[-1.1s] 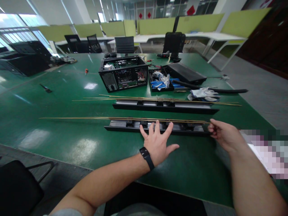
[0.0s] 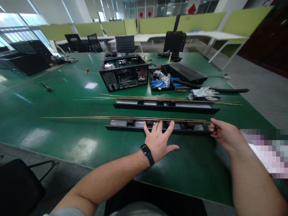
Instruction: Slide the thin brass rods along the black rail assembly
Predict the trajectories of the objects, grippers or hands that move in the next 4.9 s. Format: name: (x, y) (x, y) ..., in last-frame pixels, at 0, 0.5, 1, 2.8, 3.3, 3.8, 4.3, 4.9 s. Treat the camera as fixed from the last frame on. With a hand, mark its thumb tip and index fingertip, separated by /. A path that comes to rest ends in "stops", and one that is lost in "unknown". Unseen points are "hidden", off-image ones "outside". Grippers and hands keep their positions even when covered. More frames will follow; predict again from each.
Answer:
thin brass rod: (130, 119) (131, 119) (131, 119) (132, 118) (133, 118) (160, 120) (138, 118) (131, 118)
right hand: (207, 118)/(212, 126) (207, 119)/(212, 126) (207, 118)/(213, 127) (206, 120)/(212, 127) (206, 120)/(211, 125) (249, 122)/(256, 125) (216, 117)/(221, 123) (204, 119)/(205, 126)

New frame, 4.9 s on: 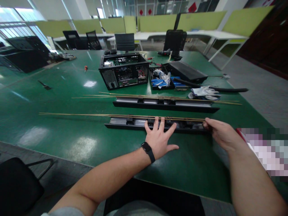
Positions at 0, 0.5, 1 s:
thin brass rod: (131, 116) (142, 117) (160, 118)
right hand: (204, 118)/(205, 125) (224, 120)/(230, 122) (227, 118)/(231, 122)

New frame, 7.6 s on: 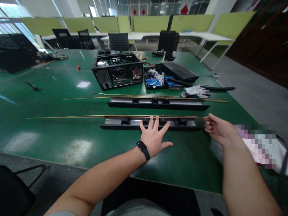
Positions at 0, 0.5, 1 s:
right hand: (204, 113)/(207, 118) (202, 114)/(203, 118) (199, 112)/(200, 119)

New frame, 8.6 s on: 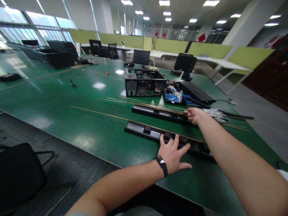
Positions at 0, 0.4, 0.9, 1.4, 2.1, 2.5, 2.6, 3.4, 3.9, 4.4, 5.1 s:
thin brass rod: (139, 123) (139, 123) (139, 123) (139, 123) (141, 121) (143, 122) (145, 122) (144, 122) (150, 123) (151, 124) (154, 125)
left hand: (194, 166)/(190, 144) (193, 166)/(190, 144) (192, 166)/(189, 144) (192, 160)/(189, 140) (195, 159)/(191, 140) stops
right hand: (187, 110)/(186, 109) (188, 107)/(186, 107) (238, 125)/(233, 131) (209, 133)/(213, 141) (215, 134)/(218, 145) (217, 136)/(222, 143) (222, 138)/(226, 144) (220, 137)/(221, 141) (230, 140)/(229, 145) (218, 137)/(218, 141) (225, 140)/(224, 143)

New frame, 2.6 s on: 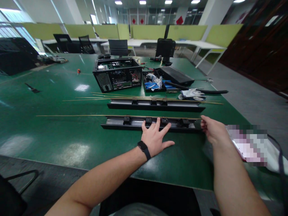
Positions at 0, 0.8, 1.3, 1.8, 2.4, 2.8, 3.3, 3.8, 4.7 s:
thin brass rod: (124, 116) (122, 116) (129, 116) (131, 116) (134, 116) (139, 116) (137, 116) (140, 116) hidden
right hand: (199, 116)/(203, 120) (197, 115)/(199, 119) (206, 116)/(206, 120) (195, 115)/(196, 119) (202, 117)/(201, 120) (202, 115)/(202, 120) (192, 117)/(194, 119) (199, 116)/(200, 119) unknown

